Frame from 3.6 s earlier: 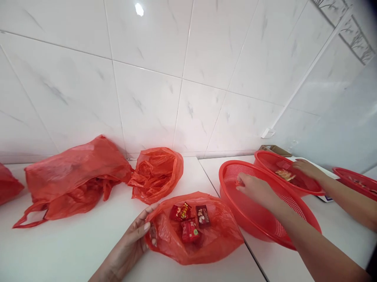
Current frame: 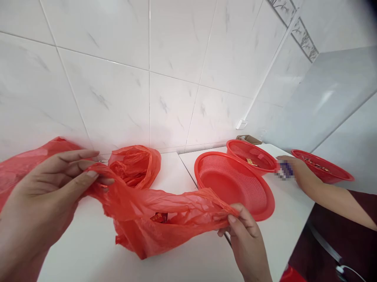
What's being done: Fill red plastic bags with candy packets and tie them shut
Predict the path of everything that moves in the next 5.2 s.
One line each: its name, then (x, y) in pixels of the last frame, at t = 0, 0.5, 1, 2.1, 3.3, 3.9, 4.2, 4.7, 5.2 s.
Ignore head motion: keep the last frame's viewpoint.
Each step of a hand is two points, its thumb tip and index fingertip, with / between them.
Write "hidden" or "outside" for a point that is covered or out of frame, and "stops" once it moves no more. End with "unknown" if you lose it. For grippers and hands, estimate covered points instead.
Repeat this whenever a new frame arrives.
red plastic bag: (162, 221) (150, 228) (157, 226) (154, 229) (151, 253) (148, 250) (148, 255) (151, 259) (152, 253)
handful of red candy packets: (161, 218) (157, 230) hidden hidden hidden hidden hidden hidden hidden
right hand: (229, 214)/(225, 215) (210, 225)/(208, 211) (170, 212)/(168, 200) (185, 196)/(184, 196) (154, 222)/(154, 229) (160, 216)/(154, 222) (158, 226)/(155, 223) (161, 224)/(158, 228) (168, 213)/(162, 211)

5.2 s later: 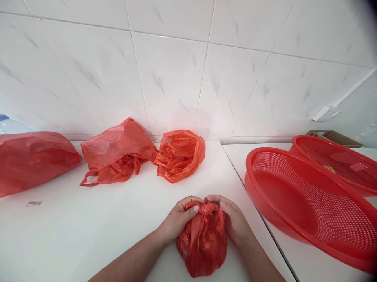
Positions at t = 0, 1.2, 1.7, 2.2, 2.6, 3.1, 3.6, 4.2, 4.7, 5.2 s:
red plastic bag: (203, 239) (206, 215) (202, 224) (201, 226) (122, 219) (32, 227) stops
red plastic bag: hidden hidden hidden hidden hidden hidden hidden (179, 147) (194, 155) (171, 132)
crumpled bunch of red plastic bags: (180, 156) (180, 156) (180, 156) (180, 156) (180, 156) (180, 156) (180, 156) (182, 166) (187, 176) (175, 165)
left hand: (200, 207)/(204, 205) (193, 223)/(194, 185) (196, 228)/(207, 197) unknown
right hand: (216, 205)/(209, 200) (222, 199)/(219, 186) (199, 214)/(206, 213) (200, 218)/(202, 212) (200, 213)/(199, 208) (199, 213)/(197, 211) (202, 208)/(201, 211) (203, 208)/(201, 211) (203, 207)/(205, 190) (178, 191)/(180, 175)

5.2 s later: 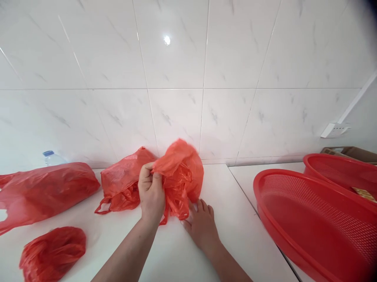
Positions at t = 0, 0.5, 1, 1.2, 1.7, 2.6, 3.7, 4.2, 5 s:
red plastic bag: (176, 161) (216, 211) (207, 216) (198, 206) (210, 216) (213, 256) (208, 267) (208, 243) (208, 250)
crumpled bunch of red plastic bags: (181, 190) (179, 183) stops
left hand: (160, 169)/(163, 167) (200, 222)/(201, 226) (194, 219)/(197, 227) (188, 213)/(191, 215) (182, 211)/(185, 213) unknown
right hand: (185, 219)/(187, 201) (209, 211)/(206, 214) (205, 244)/(205, 227) (215, 230)/(219, 238) (251, 209)/(246, 211) (220, 254)/(212, 240) (213, 274)/(200, 255) (219, 263)/(214, 219) (219, 269)/(214, 227)

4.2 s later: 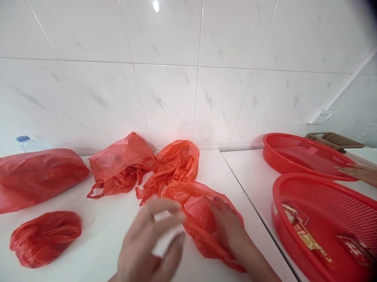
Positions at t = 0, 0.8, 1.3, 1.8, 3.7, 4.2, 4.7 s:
red plastic bag: (200, 218) (200, 223) (198, 210) (199, 215) (205, 211) stops
handful of red and gold candy packets: (321, 241) (321, 241) (321, 241) (321, 241) hidden hidden (300, 207)
left hand: (180, 224)/(187, 213) (185, 235)/(195, 211) (180, 212)/(176, 191) (185, 196)/(187, 192) (179, 197)/(181, 187) (179, 198)/(182, 188) (177, 198)/(182, 190)
right hand: (209, 233)/(206, 198) (210, 238)/(206, 205) (214, 215)/(206, 211) (215, 238)/(205, 229) unknown

